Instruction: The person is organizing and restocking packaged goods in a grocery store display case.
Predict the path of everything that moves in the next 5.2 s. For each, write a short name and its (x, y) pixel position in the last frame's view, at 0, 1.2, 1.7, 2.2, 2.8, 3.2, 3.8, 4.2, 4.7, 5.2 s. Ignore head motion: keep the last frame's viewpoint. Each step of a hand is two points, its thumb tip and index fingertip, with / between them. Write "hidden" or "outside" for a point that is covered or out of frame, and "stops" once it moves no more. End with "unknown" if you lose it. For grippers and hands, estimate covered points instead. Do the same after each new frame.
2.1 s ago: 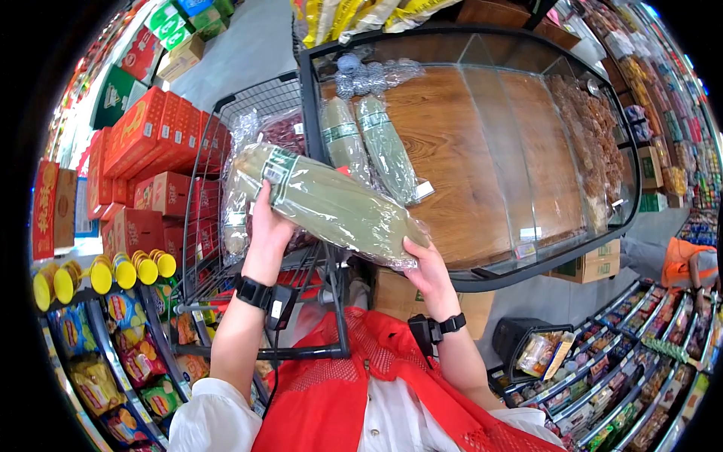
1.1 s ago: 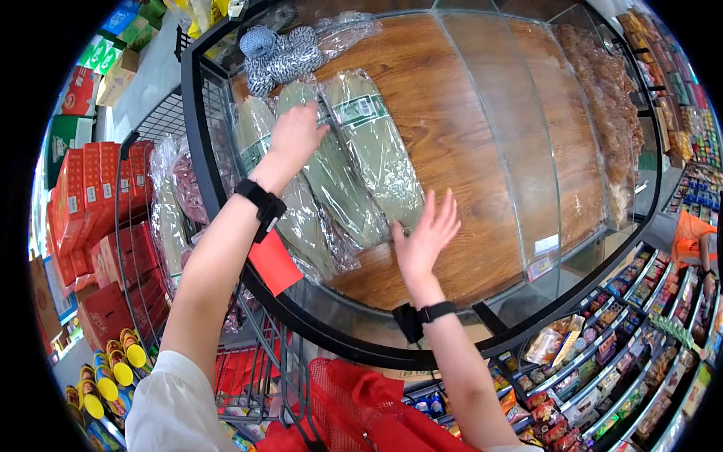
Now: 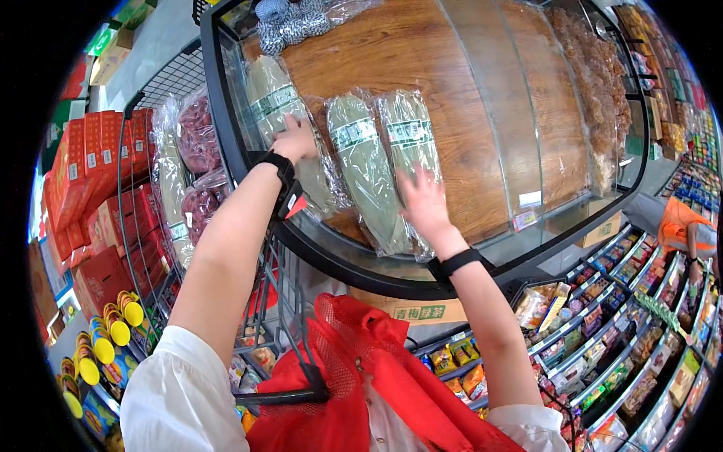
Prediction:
wrapped pack of green bamboo leaves: (413, 164) (396, 166) (399, 168) (386, 183) stops
wrapped pack of green bamboo leaves: (294, 136) (308, 151) (302, 145) stops
wrapped pack of olive bamboo leaves: (172, 186) (172, 186) (172, 186) (172, 186) (172, 186) (186, 214) (172, 245) (223, 230) (237, 310) (233, 350)
clear bag of red dates: (201, 212) (201, 212) (201, 212) (201, 212) (201, 212) (211, 276) (206, 229) stops
left hand: (308, 146)/(302, 117) (323, 183)/(326, 153) (340, 199)/(344, 175) (154, 171)/(159, 161) (183, 258)/(186, 256) (200, 275)/(184, 273) (154, 317)/(155, 298) (199, 396)/(197, 365) (141, 382)/(144, 371) (160, 400)/(154, 381)
right hand: (403, 210)/(402, 167) (401, 185)/(425, 167) (402, 190)/(429, 168) (396, 205)/(410, 176) (309, 219)/(306, 200) (170, 266)/(172, 253) (168, 262)/(172, 266) (138, 300)/(134, 272) (311, 385)/(299, 360) (318, 379)/(310, 368)

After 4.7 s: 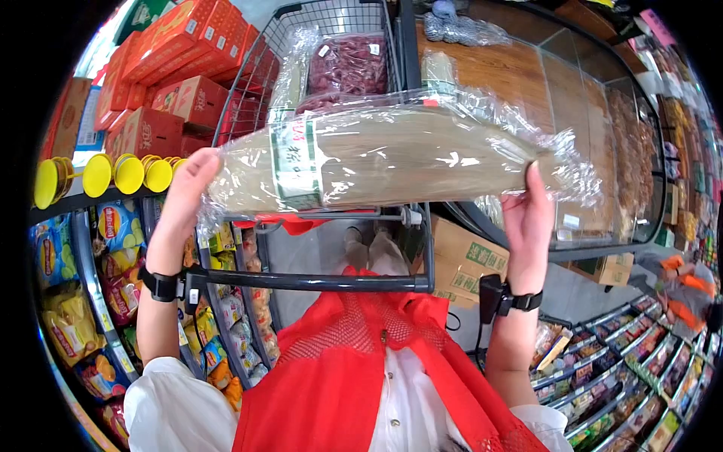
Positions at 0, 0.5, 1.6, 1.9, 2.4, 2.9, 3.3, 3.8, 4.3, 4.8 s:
wrapped pack of olive bamboo leaves: (384, 158) (360, 194) (545, 149) (586, 123) (541, 105) (534, 153) (528, 152) (535, 138) (528, 160) (528, 160)
left hand: (213, 155)/(225, 151) (203, 205)/(210, 185) (487, 166)/(475, 144) (550, 154)/(540, 140) (463, 107)/(466, 79) (459, 124)/(471, 101) (460, 124)/(474, 100) (454, 125)/(470, 94) (440, 142)/(454, 105) (378, 95)/(377, 86)
right hand: (535, 164)/(526, 149) (503, 197)/(499, 186) (624, 167)/(600, 139) (560, 146)/(559, 133) (555, 137)/(555, 133) (551, 200)/(556, 200) (545, 187)/(550, 178) (530, 137)/(547, 127) (500, 147)/(516, 133) (399, 165)/(412, 125)

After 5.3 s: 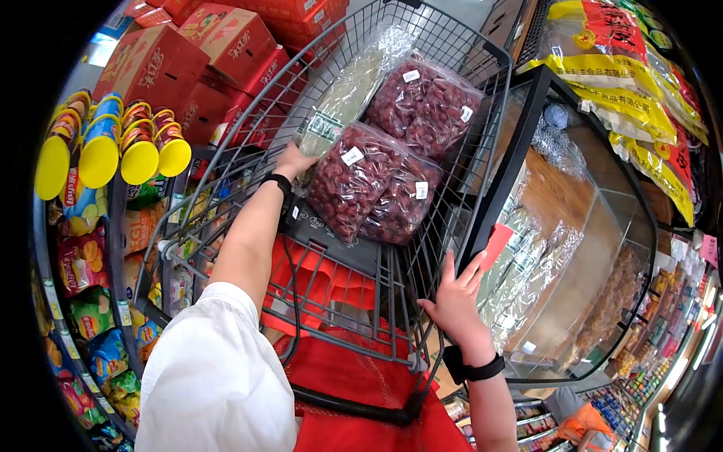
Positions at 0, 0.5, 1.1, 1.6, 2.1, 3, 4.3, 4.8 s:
wrapped pack of olive bamboo leaves: hidden hidden outside (598, 425) (612, 444) outside (648, 448) (649, 361)
wrapped pack of pale bamboo leaves: (345, 104) (341, 101) (444, 226) (271, 203) (389, 207) (365, 225) (400, 180) (391, 160)
left hand: (314, 155)/(292, 141) (308, 126)/(301, 110) outside/(414, 415) outside/(294, 424) outside/(397, 451) (395, 446)/(409, 398) outside/(401, 425) (396, 429)/(403, 390)
right hand: (423, 298)/(455, 249) (427, 303)/(458, 254) (506, 422)/(487, 365) (524, 434)/(549, 409) outside/(562, 435) outside unknown

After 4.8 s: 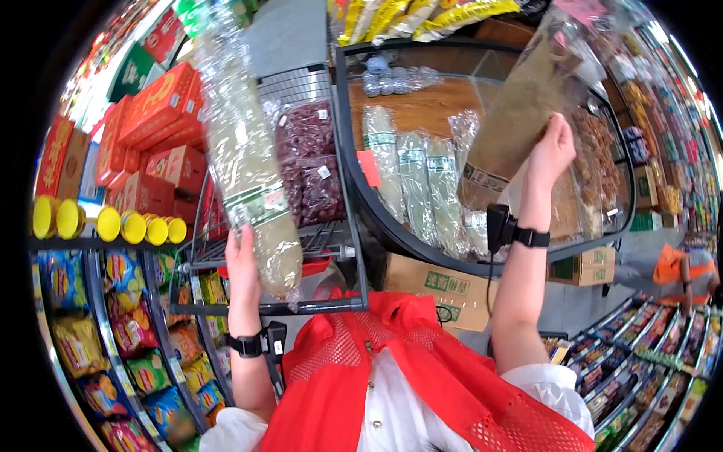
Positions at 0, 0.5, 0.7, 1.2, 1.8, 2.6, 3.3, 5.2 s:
wrapped pack of olive bamboo leaves: (522, 119) (526, 145) (494, 150) (496, 166) (502, 180) (494, 203) stops
wrapped pack of pale bamboo leaves: (249, 169) (250, 150) (281, 130) (331, 111) (338, 113) (424, 107) (484, 103) (467, 118)
wrapped pack of olive bamboo leaves: (263, 143) (263, 143) (263, 143) (263, 143) (263, 143) (263, 143) (263, 143) (267, 178)
left hand: (244, 223)/(251, 216) (255, 190)/(260, 186) (284, 157)/(286, 159) (337, 127)/(335, 132) (348, 129)/(345, 133) (440, 128)/(431, 123) (373, 123)/(365, 121) (243, 213)/(246, 208)
right hand: (559, 113)/(546, 111) (544, 136)/(544, 138) (515, 149)/(520, 135) (501, 188)/(510, 177) (498, 194)/(504, 189) (453, 143)/(454, 131) (485, 130)/(487, 117) (325, 252)/(325, 234)

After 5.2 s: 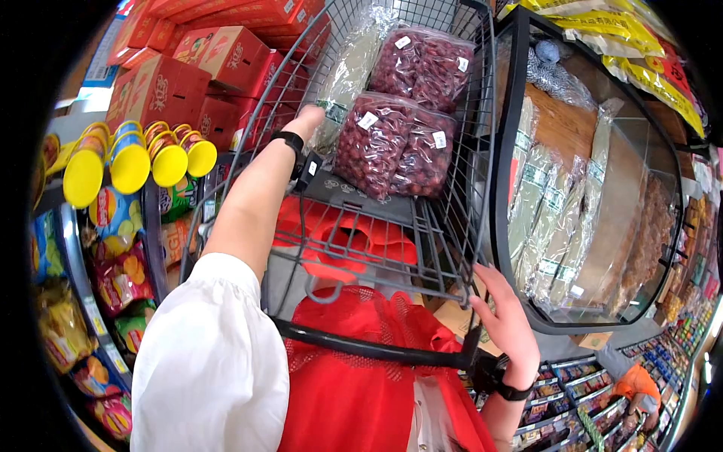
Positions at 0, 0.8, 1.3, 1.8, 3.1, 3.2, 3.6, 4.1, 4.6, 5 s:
wrapped pack of olive bamboo leaves: (346, 85) (347, 75) (410, 43) (610, 79) (556, 324) (526, 327) (525, 317) (554, 334) (544, 292) (586, 295)
clear bag of red dates: (372, 145) (372, 133) (384, 129) stops
left hand: (305, 124)/(309, 118) (341, 118)/(333, 118) (362, 49)/(369, 38) (444, 222)/(465, 157) outside/(614, 436) outside/(603, 416) (580, 436)/(601, 392) outside outside/(611, 444) unknown
right hand: (473, 295)/(479, 265) (401, 118)/(404, 116) (415, 67)/(413, 70) (689, 120)/(662, 79) outside/(609, 424) (586, 451)/(609, 403) (614, 419)/(632, 380) (639, 386)/(620, 416) unknown

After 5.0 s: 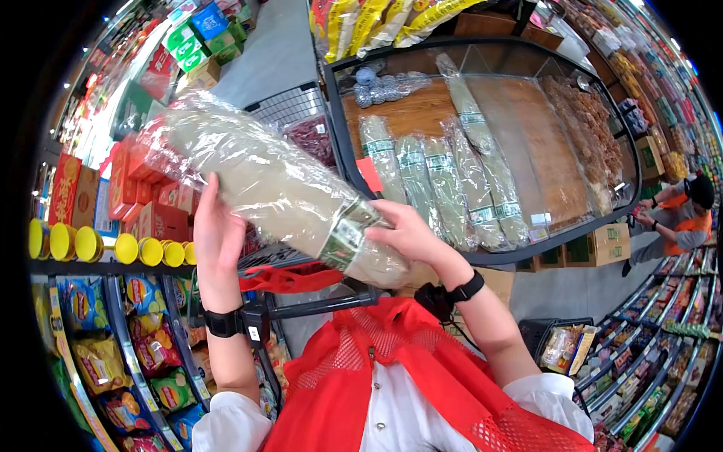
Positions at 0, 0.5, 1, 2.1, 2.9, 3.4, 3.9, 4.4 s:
wrapped pack of olive bamboo leaves: (282, 194) (468, 115) (450, 102) hidden (444, 129) stops
wrapped pack of green bamboo leaves: (241, 167) (241, 167) (241, 167) (241, 167) (241, 167) (268, 190) (249, 186) (179, 163)
left hand: (205, 178)/(226, 156) (269, 176)/(279, 166) (278, 161)/(280, 163) (314, 195)/(293, 177) (285, 204)/(284, 200) (272, 227)/(262, 224) (263, 211)/(260, 213) (222, 198)/(233, 187)
right hand: (369, 227)/(363, 201) (481, 142)/(480, 139) (461, 120)/(468, 118) unknown

